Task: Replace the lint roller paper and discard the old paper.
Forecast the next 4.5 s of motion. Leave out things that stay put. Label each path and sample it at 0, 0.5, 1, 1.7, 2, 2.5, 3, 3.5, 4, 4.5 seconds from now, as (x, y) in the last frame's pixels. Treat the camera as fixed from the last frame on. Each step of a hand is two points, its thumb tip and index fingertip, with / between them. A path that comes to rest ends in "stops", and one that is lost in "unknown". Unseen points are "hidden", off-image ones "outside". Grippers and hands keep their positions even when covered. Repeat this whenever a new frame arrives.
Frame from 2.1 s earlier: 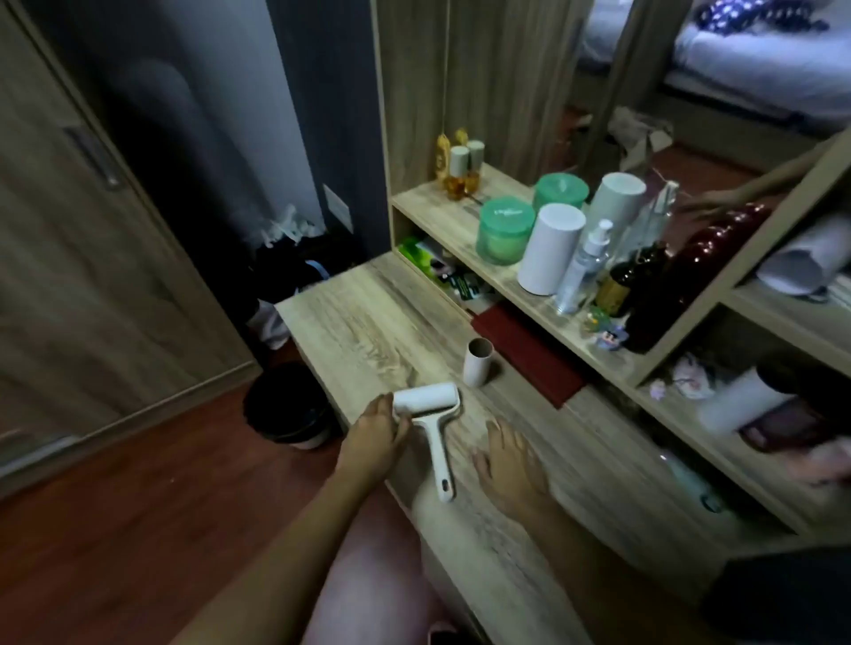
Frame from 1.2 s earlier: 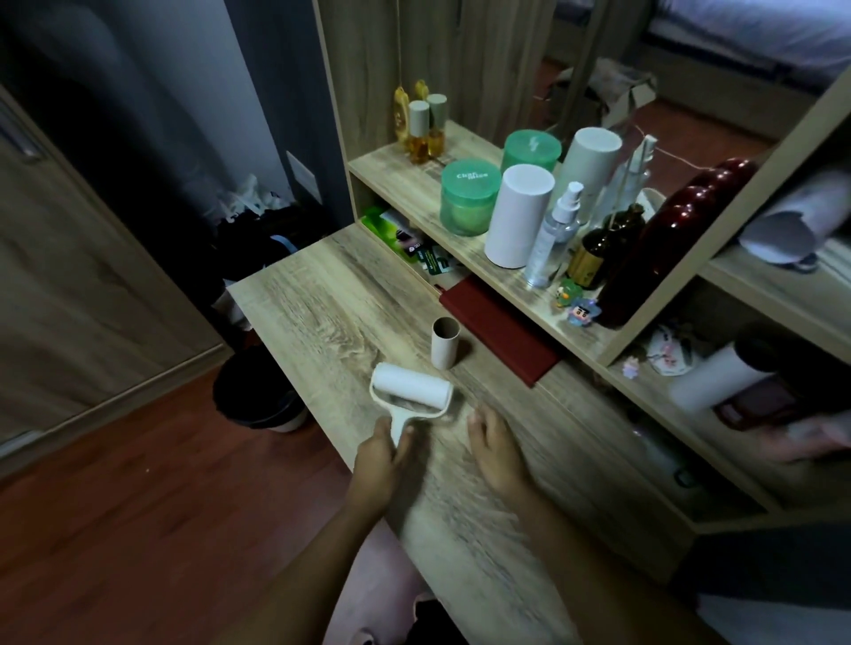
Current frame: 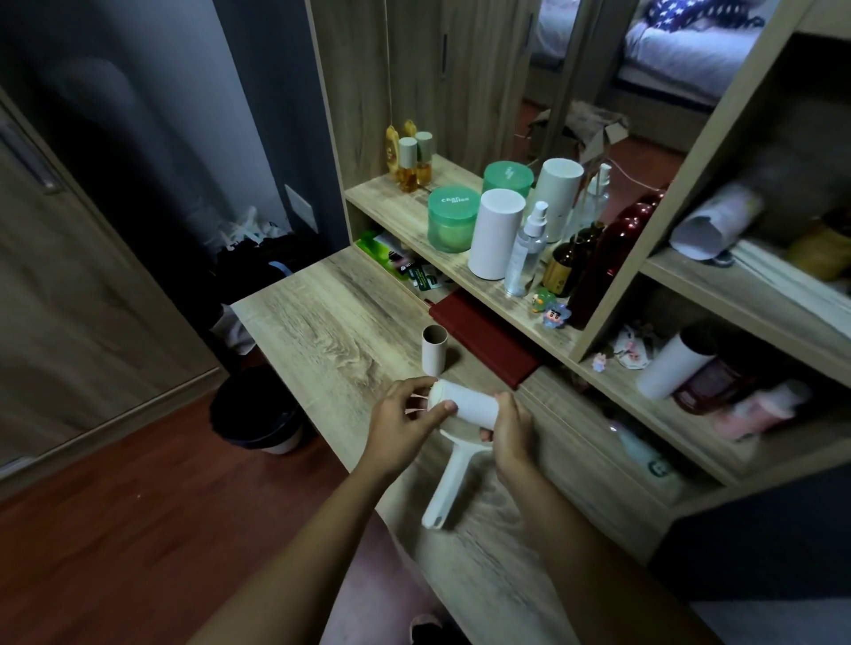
white lint roller handle: (460, 456) (472, 469) (475, 471) (457, 464) (460, 466) (463, 461) (465, 449) (467, 438) (470, 437) (487, 464)
white lint paper roll: (465, 404) (472, 415) (472, 414) (466, 404) (467, 404) (450, 396) (438, 394) (437, 389) (420, 388) (407, 390)
left hand: (451, 402)/(439, 383) (461, 424)/(441, 409) (459, 421)/(438, 410) (446, 392)/(437, 365) (450, 392)/(439, 365) (436, 388)/(417, 362) (408, 396)/(416, 392) (408, 395)/(411, 391) (388, 400)/(395, 398) (376, 399)/(380, 398)
right hand: (500, 397)/(485, 398) (501, 399)/(485, 401) (499, 396)/(485, 402) (500, 396)/(487, 395) (502, 396)/(488, 391) (488, 378)/(475, 385) (474, 380)/(463, 365) (477, 378)/(464, 359) (480, 375)/(472, 351) (488, 412)/(487, 415)

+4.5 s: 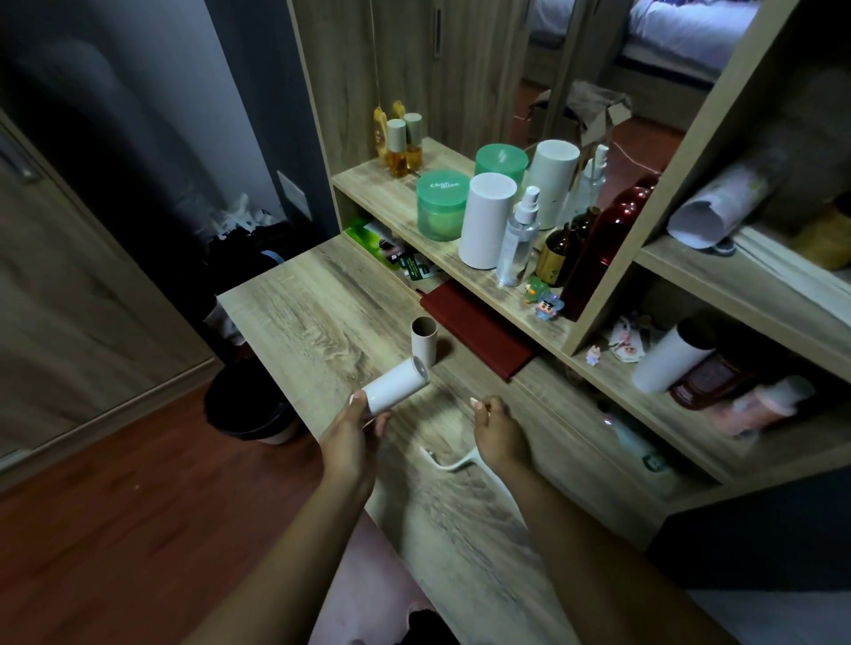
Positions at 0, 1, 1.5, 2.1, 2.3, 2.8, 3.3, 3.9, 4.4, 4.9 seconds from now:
white lint paper roll: (394, 386) (392, 389) (364, 397) (426, 409) (444, 408) (462, 395) (470, 382) (472, 386) (420, 379) (242, 397)
round white end cap: (420, 370) (444, 373) (432, 401) stops
round white end cap: hidden hidden hidden hidden hidden (395, 384) (399, 423) stops
left hand: (361, 395)/(366, 393) (359, 396)/(363, 392) (328, 403)/(332, 402) (403, 400)/(388, 377) (415, 407)/(412, 385) (402, 385)/(396, 373) (407, 435)/(401, 411) (414, 434)/(401, 407) (337, 369)/(332, 363) (120, 391)/(122, 387)
right hand: (479, 406)/(478, 408) (436, 386)/(438, 357) (438, 410)/(424, 379) (425, 436)/(430, 376) (441, 432)/(441, 388) (459, 417)/(464, 378) (467, 394)/(473, 364) (468, 398)/(474, 369) (400, 391)/(412, 361) (161, 401)/(198, 382)

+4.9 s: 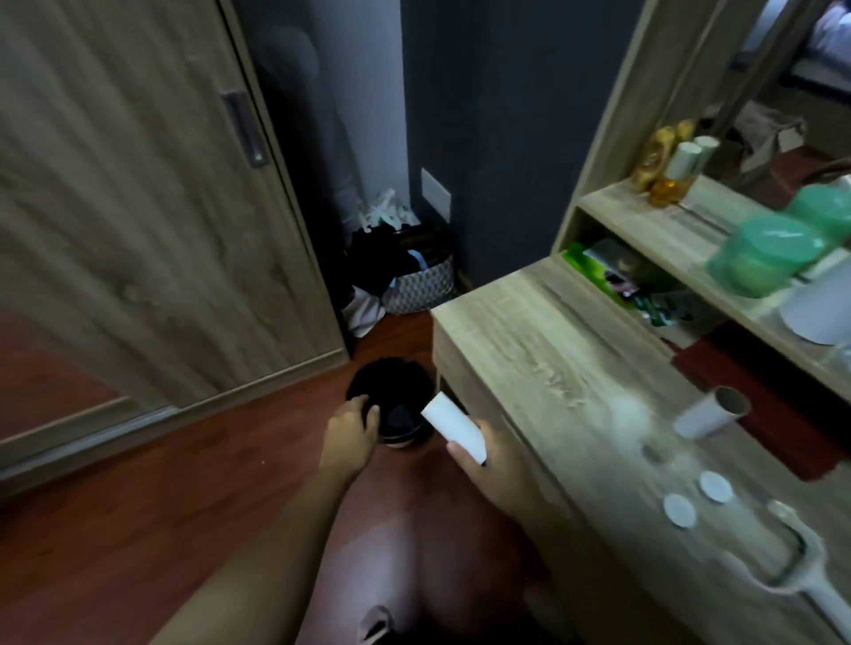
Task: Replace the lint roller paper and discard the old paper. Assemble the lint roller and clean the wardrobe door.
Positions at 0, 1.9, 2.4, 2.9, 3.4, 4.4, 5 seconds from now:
white lint paper roll: (455, 426) (397, 414) stops
white lint paper roll: (710, 412) (710, 412) (710, 412) (710, 412) (710, 412) (712, 394) (735, 449)
round white end cap: (715, 487) (715, 487) (715, 487) (715, 487) (715, 487) (742, 459) (804, 473)
left hand: (369, 408)/(361, 400) (334, 354)/(331, 365) (332, 353)/(329, 360) (476, 490)/(465, 464) (686, 465)/(668, 428) (724, 390)/(708, 395) (721, 437)/(726, 462)
right hand: (443, 440)/(459, 417) (373, 363)/(387, 352) (391, 360)/(402, 343) (575, 532)/(579, 505) (759, 535)/(748, 498) (748, 473)/(742, 446) (806, 495)/(803, 457)

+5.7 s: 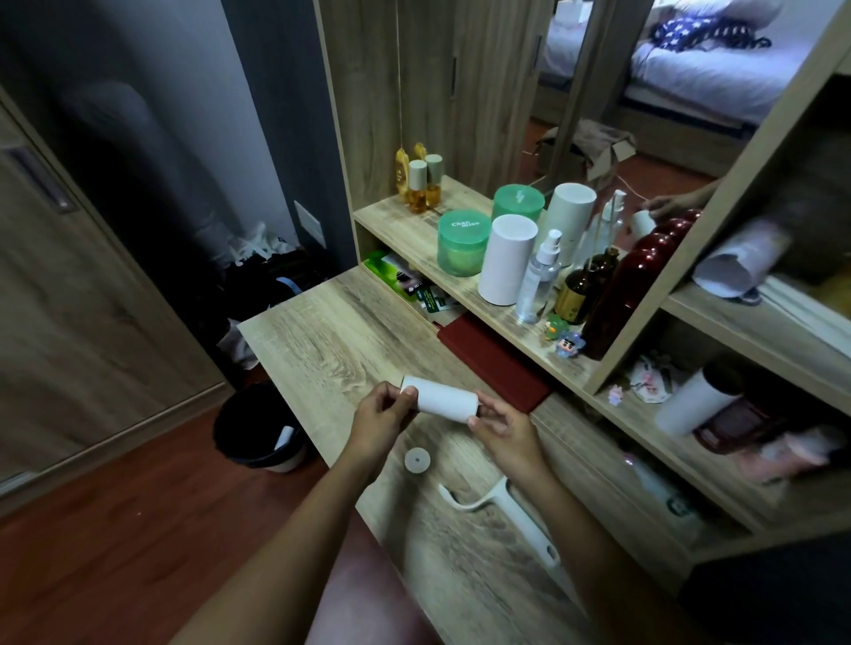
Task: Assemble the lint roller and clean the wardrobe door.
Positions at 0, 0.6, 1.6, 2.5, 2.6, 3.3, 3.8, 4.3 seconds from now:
white lint roller handle: (505, 501) (505, 501) (505, 501) (505, 501) (505, 501) (505, 501) (494, 490) (482, 450)
white lint paper roll: (440, 399) (471, 401) (469, 413) (445, 413) (438, 405) (423, 407) (426, 410) (422, 435)
round white end cap: (476, 407) hidden hidden hidden hidden (443, 410) (445, 414) (434, 472)
round white end cap: (418, 460) (418, 460) (438, 384) (417, 390) (407, 384) hidden hidden hidden
left hand: (414, 388)/(406, 407) (432, 389)/(429, 379) (440, 392)/(438, 389) (428, 388)/(417, 398) (417, 380)/(409, 387) (404, 388)/(406, 394) (409, 390)/(410, 394) (420, 414)/(415, 401)
right hand: (469, 424)/(473, 395) (475, 430)/(483, 403) (475, 438)/(479, 405) (444, 438)/(458, 408) (443, 438)/(463, 404) (442, 427)/(466, 381) (497, 455)/(500, 478) (475, 401)/(474, 413)

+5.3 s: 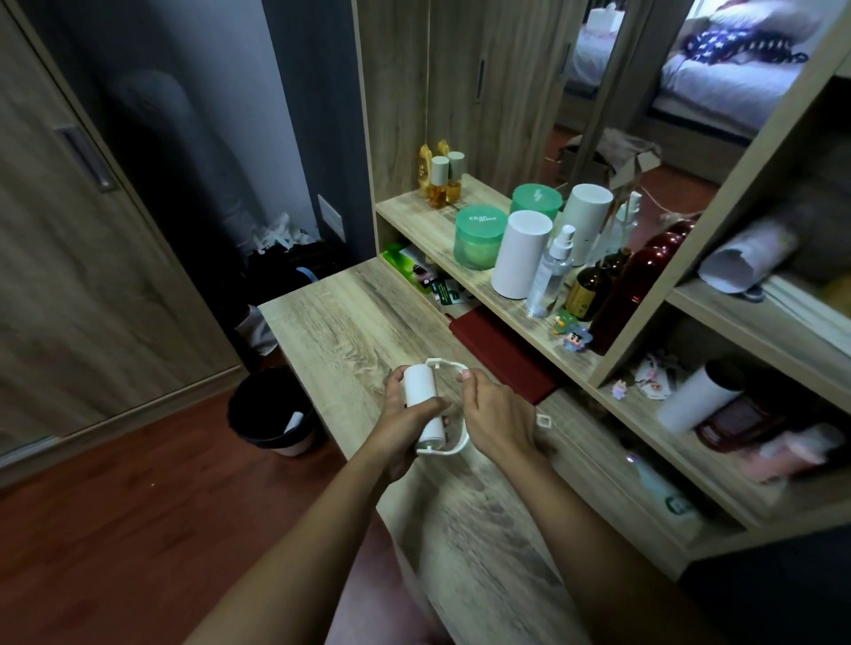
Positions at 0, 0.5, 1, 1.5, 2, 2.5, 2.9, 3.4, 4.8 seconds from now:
white lint roller handle: (465, 419) (457, 422) (453, 429) (446, 429) (443, 439) (436, 442) (435, 444) (440, 441) (273, 431)
white lint paper roll: (423, 402) (416, 395) (419, 391) (412, 390) (419, 393) (417, 395) (416, 394) (431, 387) (278, 380)
left hand: (449, 404)/(423, 367) (437, 412)/(418, 363) (438, 416)/(422, 363) (434, 414)/(417, 372) (430, 423)/(427, 373) (426, 424)/(431, 372) (424, 421)/(428, 365) (441, 414)/(427, 380) (215, 362)/(226, 347)
right hand: (465, 369)/(461, 377) (455, 369)/(455, 384) (453, 367)/(450, 373) (453, 400)/(444, 402) (452, 413)/(454, 392) (448, 416)/(445, 414) (443, 424)/(446, 394) (451, 426)/(436, 462) (284, 412)/(277, 440)

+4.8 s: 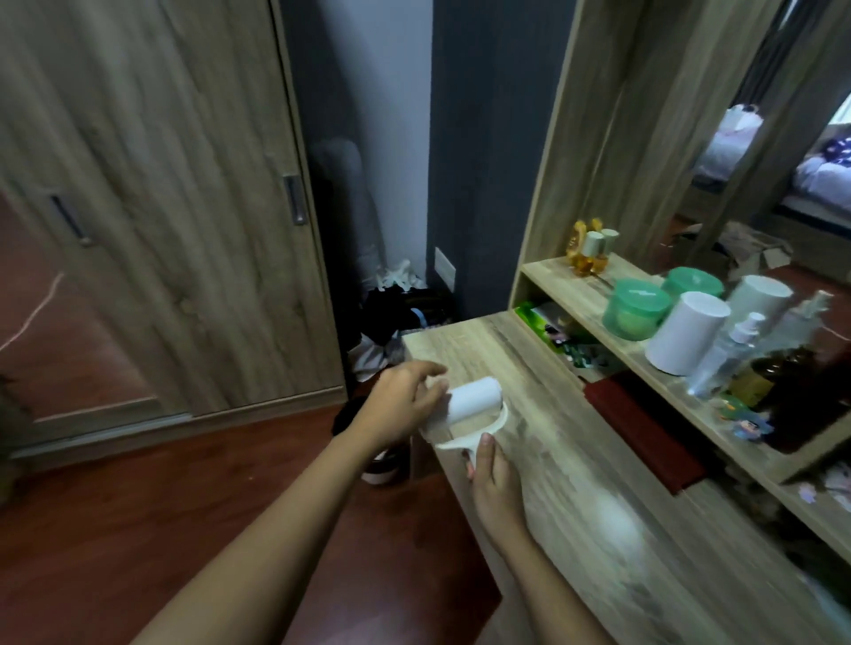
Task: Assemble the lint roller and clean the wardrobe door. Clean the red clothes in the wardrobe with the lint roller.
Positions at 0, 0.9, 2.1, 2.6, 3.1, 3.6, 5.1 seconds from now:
white lint roller handle: (473, 444) (342, 219) (330, 173) (314, 170) (240, 162) (154, 168) (169, 147)
white lint paper roll: (467, 402) (334, 195) (327, 155) (305, 153) (231, 144) (142, 150) (159, 127)
wooden sliding wardrobe door: (193, 213) (193, 213) (205, 129) (155, 143) (34, 135) outside outside
red polo shirt: hidden hidden hidden hidden (167, 136) (167, 136) (80, 98)
left hand: (432, 375)/(435, 364) (287, 239)/(285, 237) (291, 205)/(293, 208) (242, 210)/(242, 214) (154, 218)/(150, 226) (67, 231)/(57, 234) (54, 99)/(56, 102)
right hand: (474, 430)/(453, 455) (347, 209)/(336, 225) (337, 168)/(325, 182) (318, 164)/(308, 179) (245, 155)/(240, 175) (153, 158)/(158, 186) (157, 146)/(165, 156)

